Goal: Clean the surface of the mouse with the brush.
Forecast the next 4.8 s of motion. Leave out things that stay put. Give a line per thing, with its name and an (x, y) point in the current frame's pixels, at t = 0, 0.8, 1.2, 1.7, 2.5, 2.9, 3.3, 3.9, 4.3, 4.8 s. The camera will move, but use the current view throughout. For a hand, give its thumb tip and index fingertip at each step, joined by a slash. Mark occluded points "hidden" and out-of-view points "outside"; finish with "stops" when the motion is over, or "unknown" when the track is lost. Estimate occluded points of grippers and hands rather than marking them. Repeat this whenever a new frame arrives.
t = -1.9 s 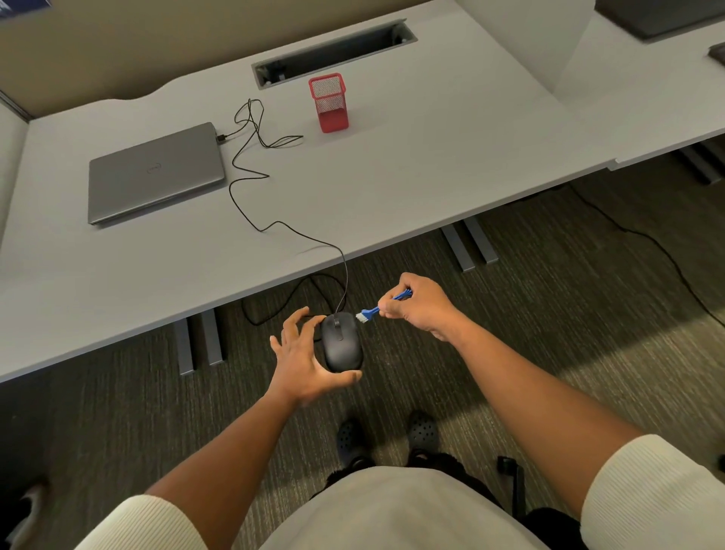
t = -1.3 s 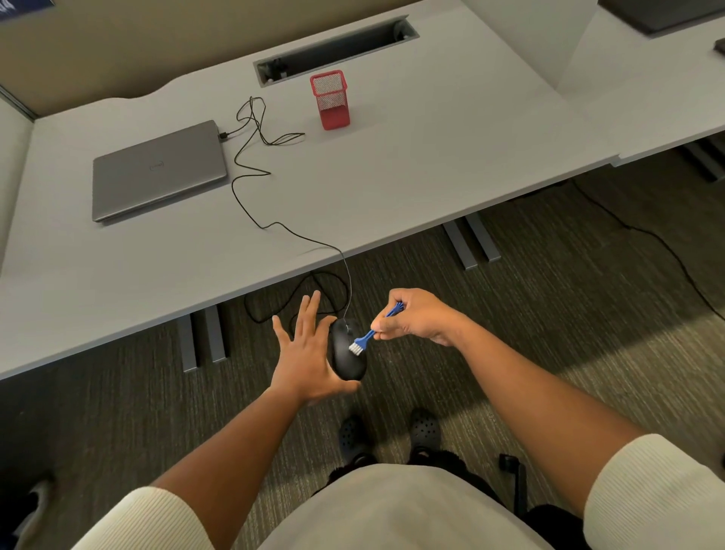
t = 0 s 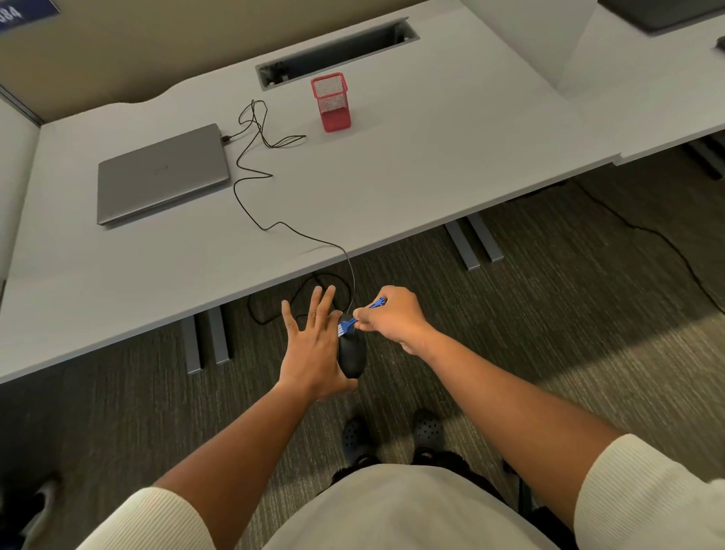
black wired mouse: (351, 350) (350, 348) (349, 345) (345, 348) (342, 353) (344, 344) (348, 333) stops
small blue brush: (361, 316) (358, 335) (368, 308) (386, 299) (383, 312) (383, 305) (379, 288) (366, 292) (368, 294) (364, 307)
left hand: (362, 379)/(334, 312) (361, 379)/(333, 314) (358, 378)/(334, 312) (345, 384)/(337, 317) (338, 388)/(338, 318) (347, 379)/(333, 312) (361, 366)/(333, 302) (367, 363)/(336, 300) stops
right hand: (356, 314)/(368, 309) (354, 337)/(365, 327) (365, 309)/(375, 305) (384, 296)/(393, 289) (381, 306)/(386, 300) (381, 302)/(389, 295) (375, 283)/(385, 281) (364, 289)/(372, 284) (365, 293)/(373, 287) (361, 305)/(368, 297)

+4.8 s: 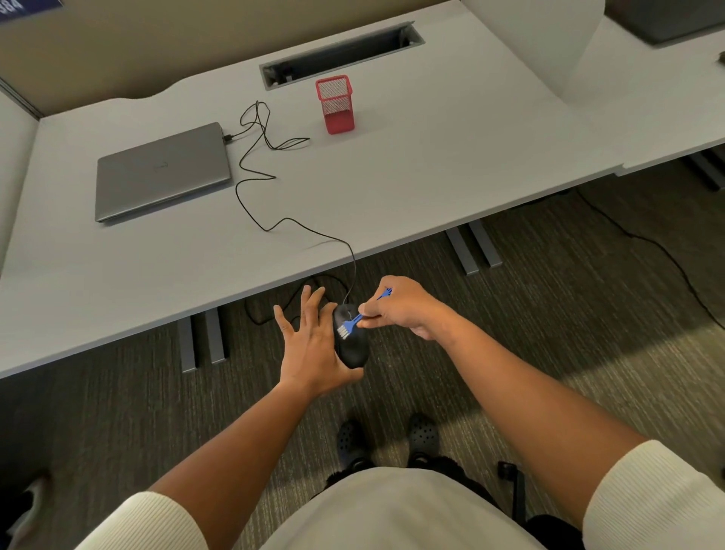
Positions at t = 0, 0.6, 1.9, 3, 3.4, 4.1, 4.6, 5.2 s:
small blue brush: (365, 313) (384, 312) (384, 327) (372, 297) (368, 303) (371, 318) (369, 301) (382, 293)
right hand: (362, 311)/(369, 303) (382, 312)/(385, 306) (382, 327)/(383, 316) (373, 299)/(373, 293) (367, 305)/(368, 298) (369, 320)/(370, 309) (370, 304)/(372, 297) (383, 295)/(384, 289)

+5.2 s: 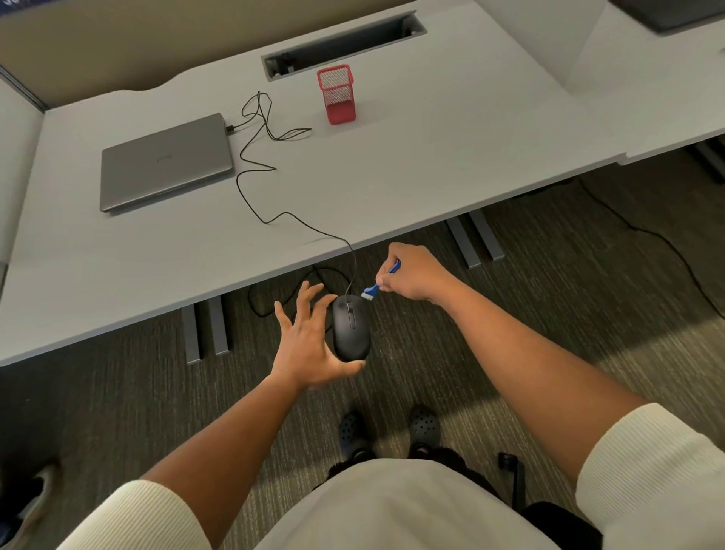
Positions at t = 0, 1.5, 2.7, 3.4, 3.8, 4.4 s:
small blue brush: (382, 279) (387, 277) (356, 328) (363, 286) (378, 292) (387, 277)
right hand: (382, 281)/(384, 275) (387, 283)/(393, 272) (350, 333)/(353, 320) (360, 288)/(362, 282) (376, 295)/(376, 286) (386, 284)/(389, 276)

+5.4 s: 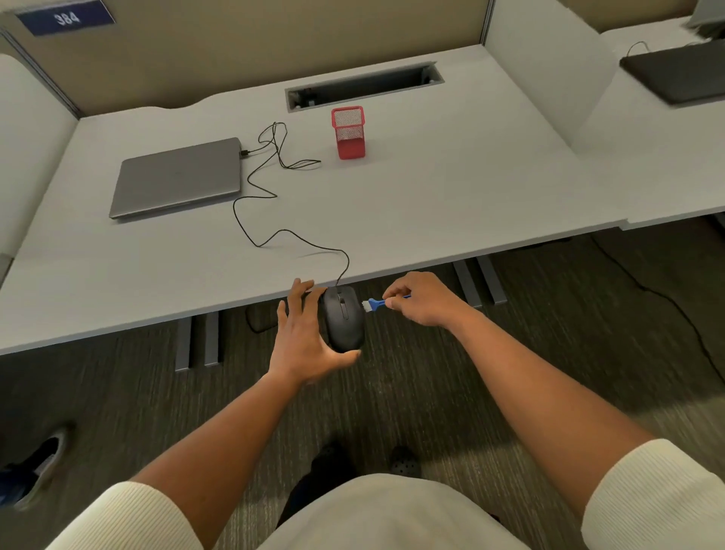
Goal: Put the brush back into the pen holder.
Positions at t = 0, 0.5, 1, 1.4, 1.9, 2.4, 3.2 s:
black wired mouse: (343, 318) (332, 261) (312, 208) (301, 188) (299, 185) stops
small blue brush: (387, 301) (376, 244) (351, 173) (330, 147) (314, 122) (319, 102) (335, 89)
left hand: (362, 350)/(326, 288) (352, 290)/(316, 239) (326, 235)/(301, 194) (315, 210)/(291, 178) (310, 204)/(290, 176) (313, 143)/(296, 136) (329, 70)/(328, 74)
right hand: (386, 300)/(381, 296) (377, 243)/(375, 244) (357, 176)/(353, 175) (333, 150)/(335, 151) (315, 126)/(318, 118) (314, 105)/(325, 74) (331, 77)/(332, 66)

